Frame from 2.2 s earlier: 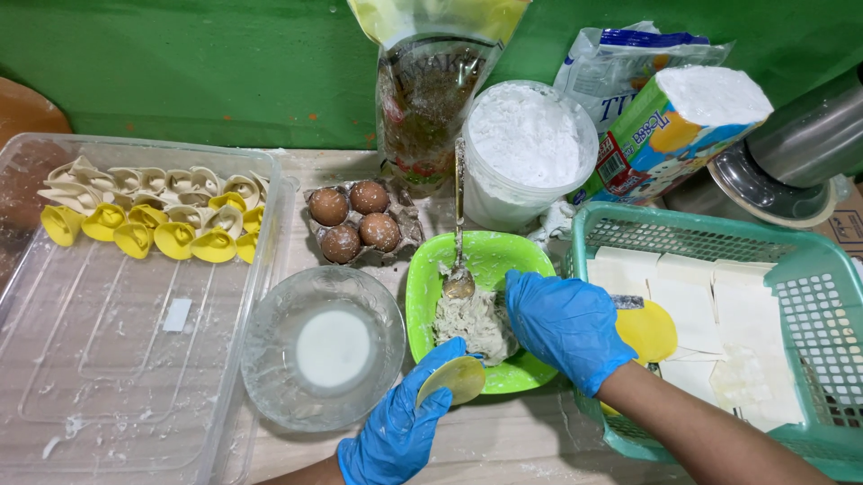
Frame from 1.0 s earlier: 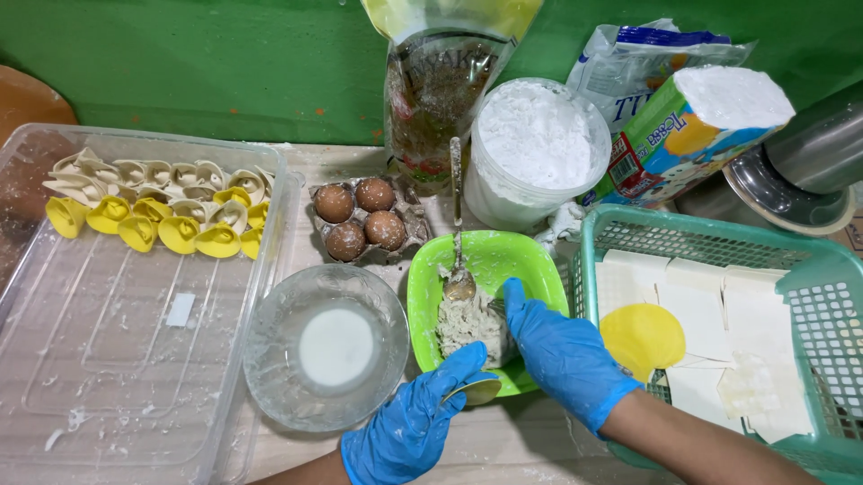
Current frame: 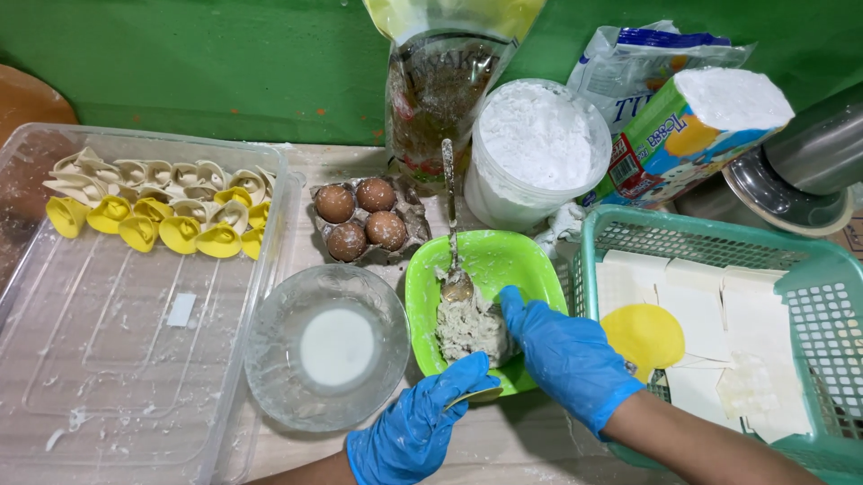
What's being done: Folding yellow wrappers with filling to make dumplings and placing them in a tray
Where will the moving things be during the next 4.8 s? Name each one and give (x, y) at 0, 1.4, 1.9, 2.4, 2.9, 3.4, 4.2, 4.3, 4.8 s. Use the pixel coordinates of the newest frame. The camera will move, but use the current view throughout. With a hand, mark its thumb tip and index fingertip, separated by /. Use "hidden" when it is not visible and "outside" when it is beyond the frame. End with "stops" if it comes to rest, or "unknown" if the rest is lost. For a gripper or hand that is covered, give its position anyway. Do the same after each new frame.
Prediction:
round yellow dumpling wrapper: (475, 395) (446, 353) (437, 345) (451, 355) (452, 363) (439, 352) (450, 378) stops
metal fork: (626, 365) hidden (526, 338) (583, 305) (568, 332) (594, 288) (620, 289) (621, 295) (600, 289)
left hand: (460, 403)/(477, 364) (431, 356)/(438, 319) (417, 342)/(446, 312) (441, 360)/(466, 337) (437, 367)/(466, 335) (419, 351)/(459, 327) (436, 378)/(447, 352) (439, 373)/(456, 341) (435, 376)/(444, 344)
right hand: (548, 335)/(509, 295) (532, 304)/(511, 285) (479, 365)/(465, 337) (463, 372)/(500, 363) (473, 375)/(549, 361) (502, 309)/(564, 315) (548, 289)/(494, 258) (541, 287)/(491, 255) (528, 295)/(484, 269)

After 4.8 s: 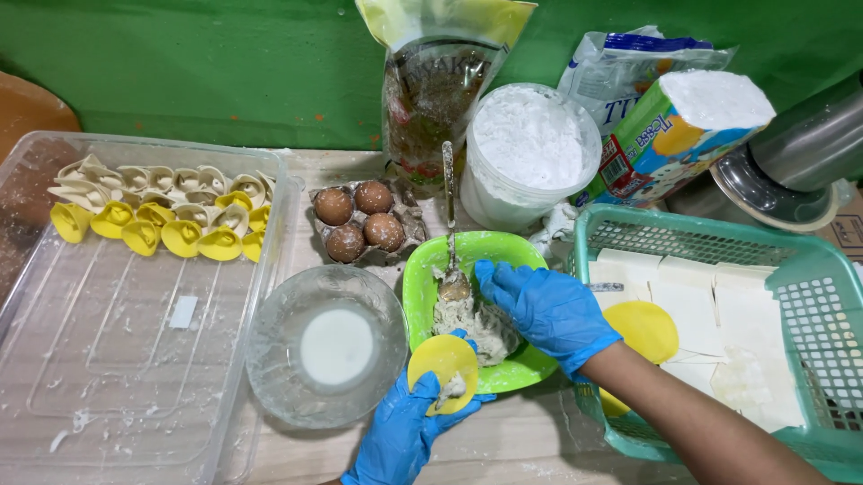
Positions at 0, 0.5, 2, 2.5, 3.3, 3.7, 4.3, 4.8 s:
round yellow dumpling wrapper: (444, 373) (444, 374) (417, 335) (419, 339) (439, 356) stops
metal fork: (593, 287) (603, 286) (601, 282) (589, 314) (598, 345) (597, 338) (579, 323) (527, 347)
left hand: (432, 374)/(441, 343) (431, 374)/(446, 354) (403, 338)/(414, 305) (401, 336)/(420, 297) (427, 353)/(451, 322) (418, 348)/(442, 314) (422, 353)/(451, 324) (420, 349)/(450, 320)
right hand: (524, 295)/(479, 269) (494, 286)/(526, 299) (512, 306)/(520, 319) (497, 323)/(450, 316) (475, 357)/(476, 325) (459, 366)/(473, 322) (474, 361)/(449, 339) (501, 366)/(433, 345)

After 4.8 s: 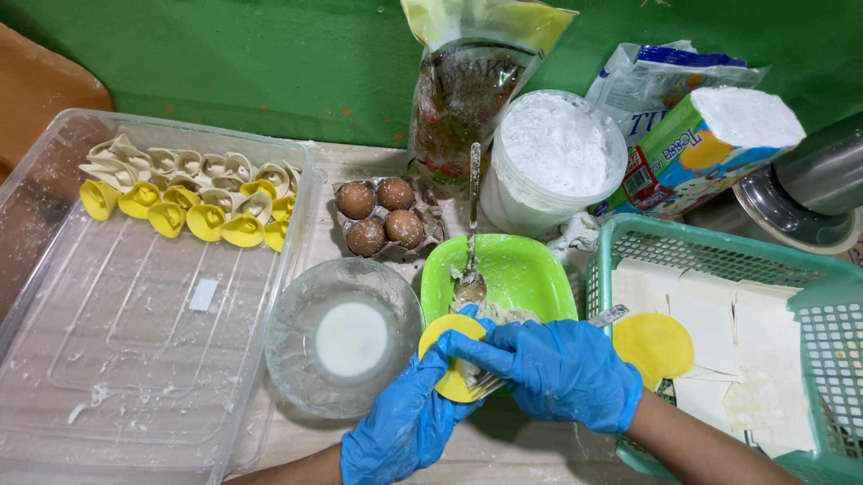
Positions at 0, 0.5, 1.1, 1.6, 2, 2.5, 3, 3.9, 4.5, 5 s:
round yellow dumpling wrapper: (452, 356) (458, 359) (463, 355) (459, 358) (457, 357) (456, 355) (457, 356) (455, 359) (446, 353) (435, 344)
metal fork: (546, 352) (536, 376) (533, 375) (536, 379) (531, 378) (532, 380) (556, 392) (544, 382) (534, 340) (588, 343)
left hand: (439, 346)/(469, 320) (436, 349)/(463, 317) (460, 357)/(487, 334) (440, 346)/(481, 327) (441, 349)/(473, 328) (436, 351)/(463, 332) (432, 346)/(464, 325) (429, 349)/(458, 323) (433, 349)/(458, 315) (420, 338)/(464, 321)
right hand: (517, 369)/(452, 344) (531, 380)/(468, 337) (497, 374)/(458, 364) (494, 395)/(469, 368) (486, 404)/(457, 381) (514, 398)/(463, 364) (525, 377)/(490, 342) (522, 373)/(479, 343) (527, 370)/(500, 289) (494, 415)/(478, 368)

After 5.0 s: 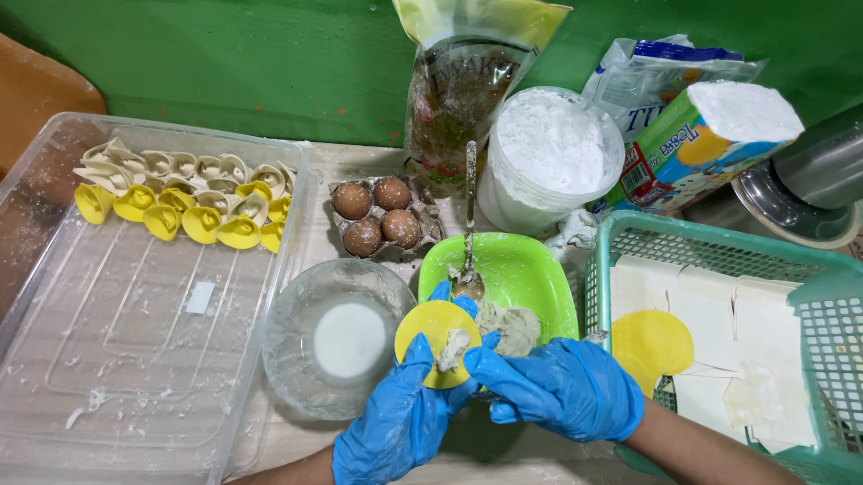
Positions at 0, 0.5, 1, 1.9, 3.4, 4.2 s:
round yellow dumpling wrapper: (437, 342) (431, 340) (431, 340) (430, 336) (370, 349) (370, 346)
metal fork: (591, 339) (469, 348) (467, 345) (508, 295) (576, 341) (576, 341)
left hand: (421, 336)/(466, 319) (415, 337)/(448, 304) (417, 340)/(442, 310) (409, 333)/(438, 312) (362, 337)/(384, 309) (337, 336)/(371, 310)
right hand: (497, 413)/(480, 365) (512, 367)/(484, 339) (510, 369)/(480, 332) (521, 325)/(527, 291) (384, 377)/(373, 352) (371, 376)/(358, 317)

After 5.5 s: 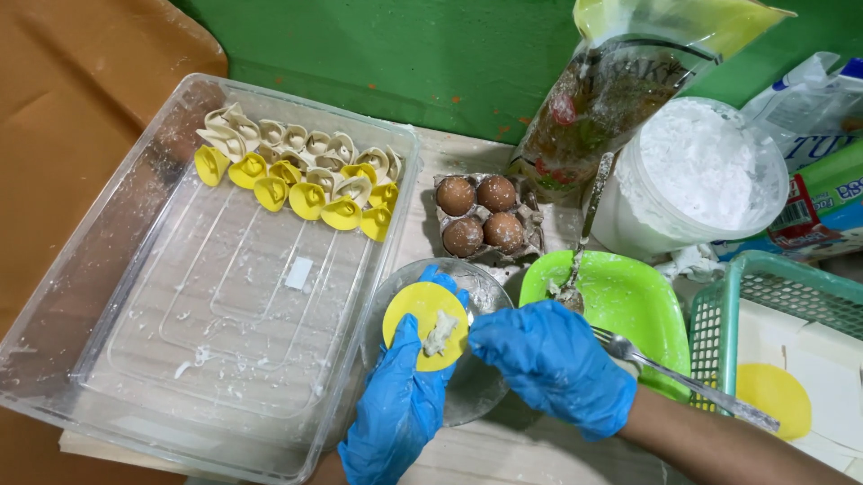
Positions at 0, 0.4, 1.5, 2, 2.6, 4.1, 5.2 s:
round yellow dumpling wrapper: (426, 326) (438, 328) (428, 325) (437, 327) (431, 326) (451, 341) (455, 343)
left hand: (404, 315)/(429, 286) (418, 324)/(445, 316) (401, 315)/(434, 282) (413, 325)/(443, 309) (404, 321)/(438, 300) (446, 335)/(466, 303) (480, 346)/(472, 317)
right hand: (502, 360)/(477, 336) (470, 372)/(464, 368) (520, 316)/(518, 328) (491, 313)/(483, 309) (490, 338)/(490, 345) (480, 371)/(477, 352) (478, 349)/(482, 309)

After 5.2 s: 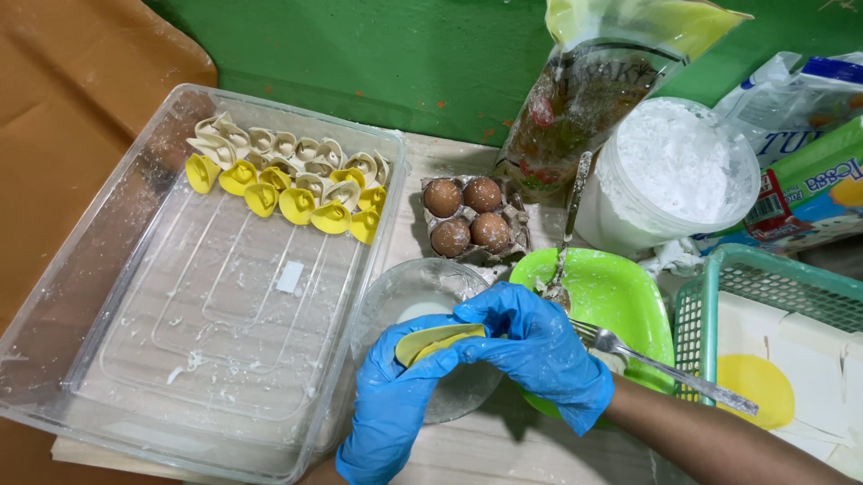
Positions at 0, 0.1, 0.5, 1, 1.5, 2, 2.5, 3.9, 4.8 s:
round yellow dumpling wrapper: (440, 344) (444, 347) (454, 359) (454, 338) (448, 343) (455, 370) (435, 348) (415, 335) (440, 359)
left hand: (463, 346)/(456, 318) (460, 354)/(449, 329) (409, 367)/(433, 349) (469, 365)/(455, 309) (454, 352)/(449, 343) (468, 373)/(466, 359) (444, 346)/(434, 301) (404, 324)/(411, 282) (444, 342)/(450, 307)
right hand: (463, 348)/(465, 309) (463, 355)/(463, 319) (476, 357)/(465, 328) (472, 328)/(473, 300) (463, 341)/(463, 319) (462, 355)/(478, 354) (461, 348)/(459, 324) (483, 324)/(466, 328) (454, 326)/(449, 329)

